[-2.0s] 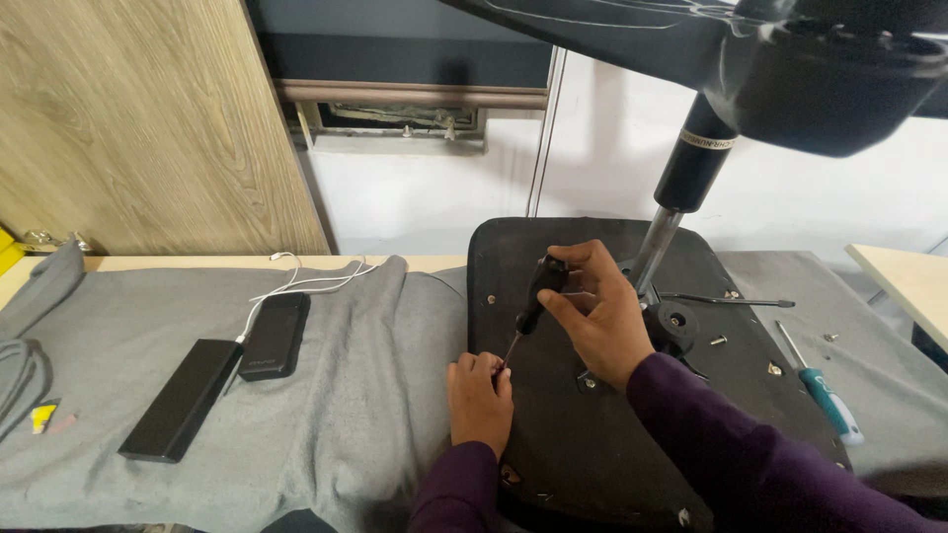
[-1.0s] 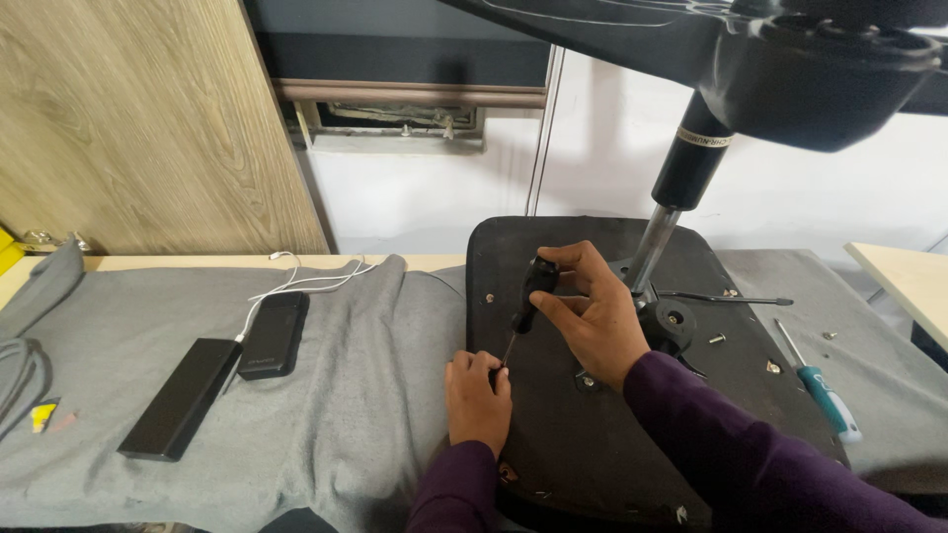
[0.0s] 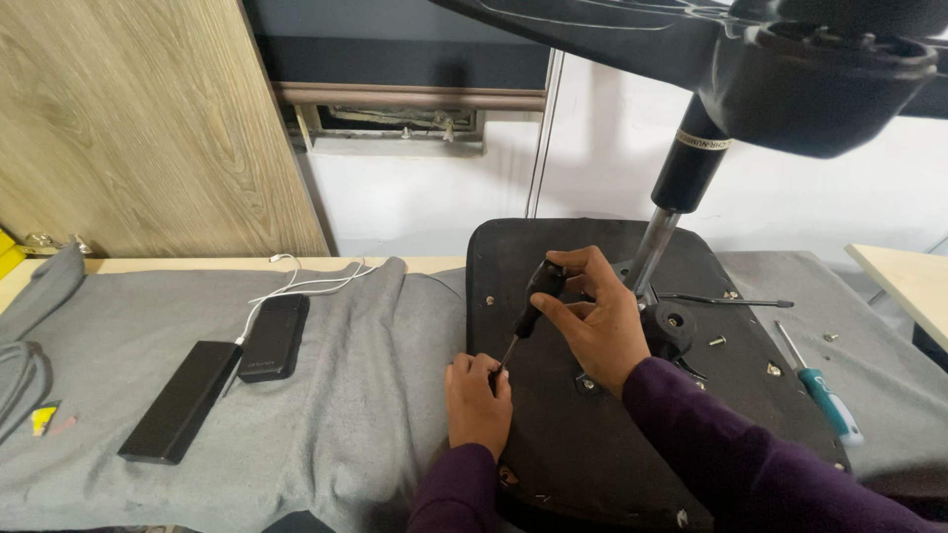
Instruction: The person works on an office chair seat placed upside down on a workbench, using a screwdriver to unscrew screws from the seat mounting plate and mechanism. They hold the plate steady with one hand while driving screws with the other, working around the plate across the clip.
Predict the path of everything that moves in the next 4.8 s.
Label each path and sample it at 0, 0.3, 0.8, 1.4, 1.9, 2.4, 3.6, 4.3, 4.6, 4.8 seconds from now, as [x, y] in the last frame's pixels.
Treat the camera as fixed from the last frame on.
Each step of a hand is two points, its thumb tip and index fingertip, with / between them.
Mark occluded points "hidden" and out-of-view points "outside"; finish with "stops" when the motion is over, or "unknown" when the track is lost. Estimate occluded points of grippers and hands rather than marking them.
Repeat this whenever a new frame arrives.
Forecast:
right hand: [538, 301]/[548, 263] [539, 296]/[540, 263] [526, 290]/[529, 263] [533, 288]/[538, 260] [538, 284]/[535, 259] [527, 291]/[538, 261] [541, 282]/[546, 259] [545, 285]/[546, 261] [528, 299]/[542, 272] [533, 299]/[537, 267]

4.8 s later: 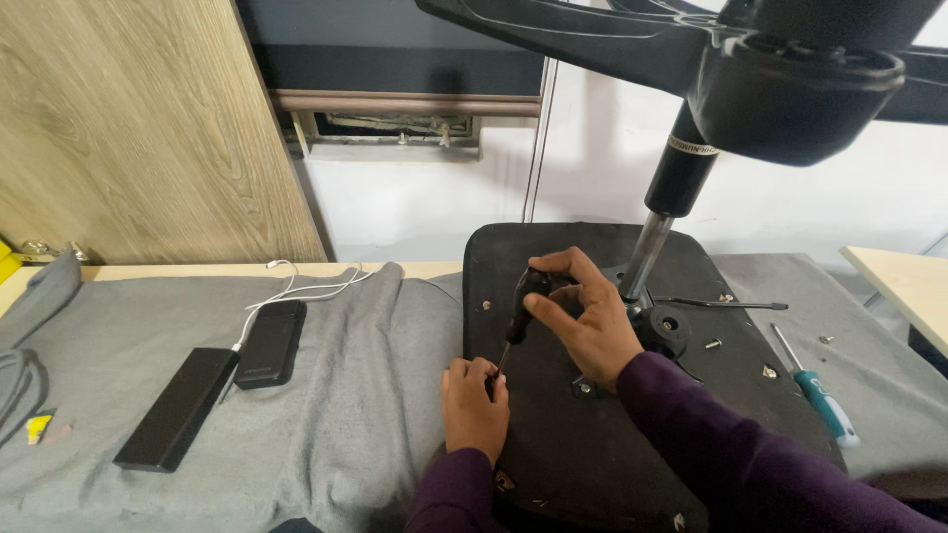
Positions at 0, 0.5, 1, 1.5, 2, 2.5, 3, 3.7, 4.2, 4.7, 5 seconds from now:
right hand: [529, 302]/[533, 271] [523, 299]/[536, 277] [531, 285]/[537, 266] [527, 294]/[533, 270] [519, 299]/[531, 276] [529, 296]/[541, 273] [545, 287]/[548, 265] [535, 296]/[537, 273] [518, 304]/[531, 284] [537, 292]/[552, 272] [539, 293]/[550, 272]

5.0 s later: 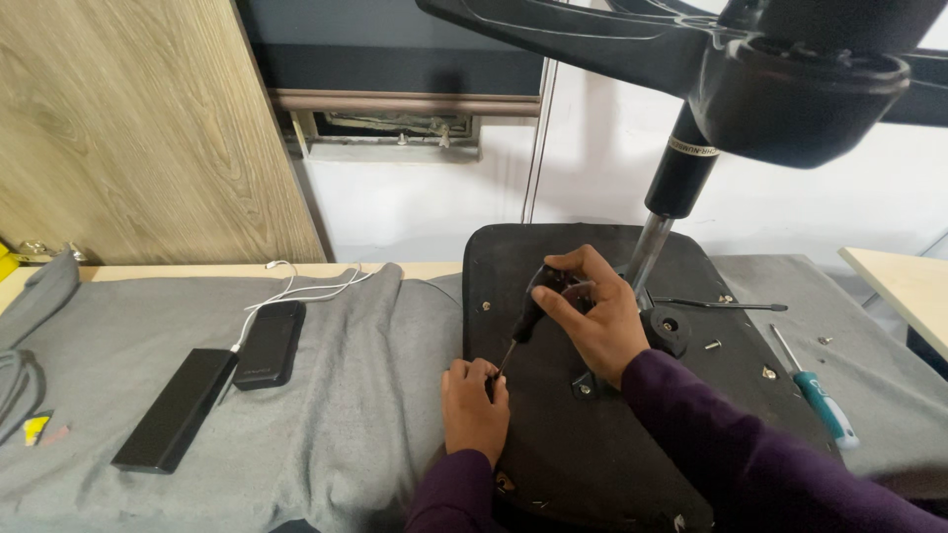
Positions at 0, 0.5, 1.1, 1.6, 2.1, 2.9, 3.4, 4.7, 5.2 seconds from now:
black-handled screwdriver: [532, 315] [524, 327] [516, 324] [517, 321] [522, 328] [521, 328] [528, 332] [811, 288] [768, 357]
left hand: [500, 380]/[496, 377] [500, 380]/[495, 378] [500, 378]/[494, 378] [499, 379]/[494, 377] [499, 379]/[495, 377] [500, 378]/[496, 376] [502, 378]/[497, 377] [504, 403]/[473, 366] [499, 408]/[476, 374]
right hand: [539, 293]/[550, 272] [524, 305]/[541, 289] [518, 307]/[525, 284] [529, 303]/[529, 278] [523, 312]/[532, 291] [525, 319]/[528, 286] [525, 329]/[530, 290] [849, 293]/[906, 285] [792, 373]/[827, 373]

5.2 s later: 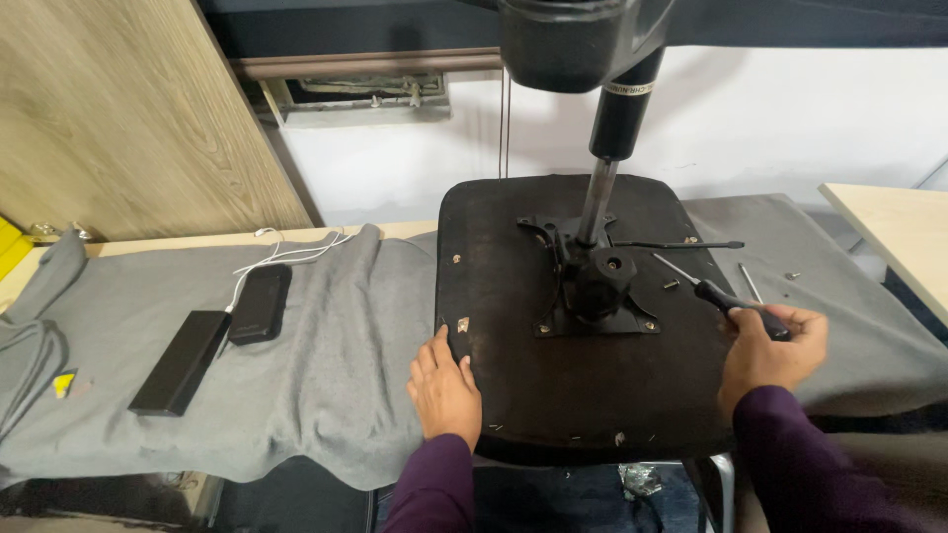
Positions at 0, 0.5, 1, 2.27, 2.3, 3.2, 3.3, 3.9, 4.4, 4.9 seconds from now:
black-handled screwdriver: [717, 296] [685, 318] [664, 321] stops
small silver screw: [671, 284] [671, 284] [671, 284] hidden hidden [694, 319] [703, 311] [638, 308] [558, 354] [561, 367]
left hand: [465, 358]/[442, 328] [461, 363]/[453, 339] [459, 369]/[456, 345] [459, 362]/[456, 349] [459, 362]/[456, 349] [463, 366]/[461, 351] [463, 369]/[461, 352] [462, 406]/[451, 370] [537, 365]/[527, 354] [563, 367]/[556, 362]
right hand: [741, 310]/[774, 307] [694, 340]/[716, 332] [668, 352]/[689, 334] [687, 314]/[681, 302] [688, 315]/[683, 304] [699, 325]/[700, 323] [703, 316]/[707, 318] [637, 311]/[643, 306] [563, 360]/[560, 356] [576, 373]/[576, 364]

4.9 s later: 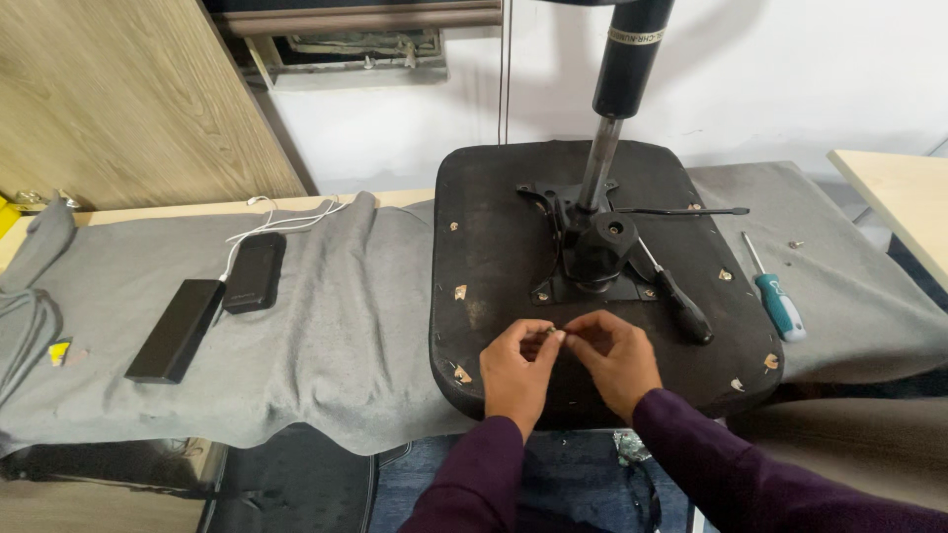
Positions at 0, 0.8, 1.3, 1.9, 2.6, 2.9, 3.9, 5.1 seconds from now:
black-handled screwdriver: [674, 295] [671, 301] [667, 255] [519, 298] [460, 326] [447, 335] [321, 413] [366, 377]
small silver screw: [557, 332] [444, 336] [457, 346] [450, 363] [458, 369] stops
left hand: [559, 333]/[553, 328] [452, 335]/[446, 323] [456, 348]/[452, 335] [451, 361]/[448, 353] [458, 368]/[455, 365] [474, 374]/[460, 375] stops
right hand: [573, 339]/[573, 331] [673, 323]/[691, 303] [670, 240]/[699, 212] [570, 259]/[589, 214] [536, 277]/[550, 233] [529, 283]/[541, 236] [458, 332]/[463, 283] [442, 307]/[423, 269]

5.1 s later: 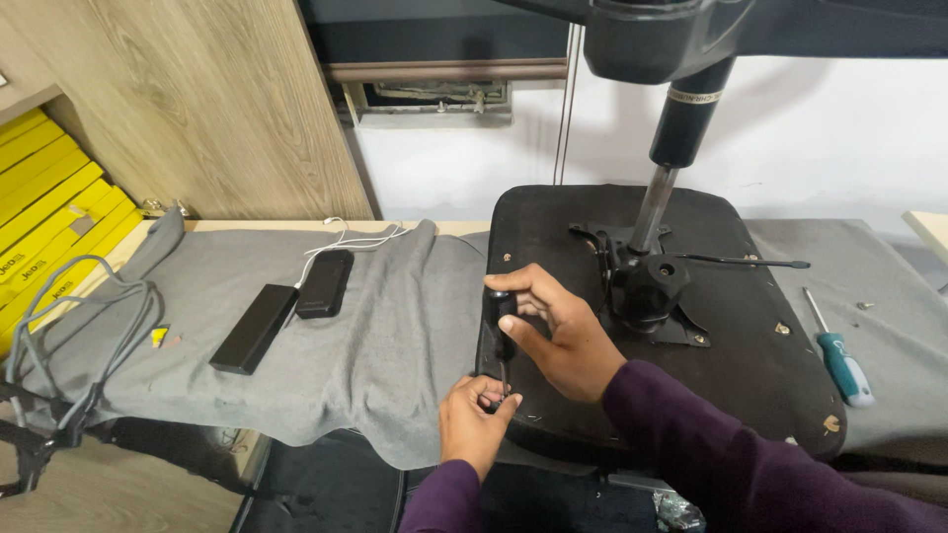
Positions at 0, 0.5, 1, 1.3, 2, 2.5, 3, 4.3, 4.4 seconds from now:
right hand: [503, 325]/[489, 289] [513, 325]/[494, 292] [489, 347]/[483, 310] [485, 345]/[471, 312] [490, 332]/[487, 307] [505, 317]/[496, 295] [510, 318]/[497, 297] [491, 343]/[490, 311] [503, 330]/[493, 303]

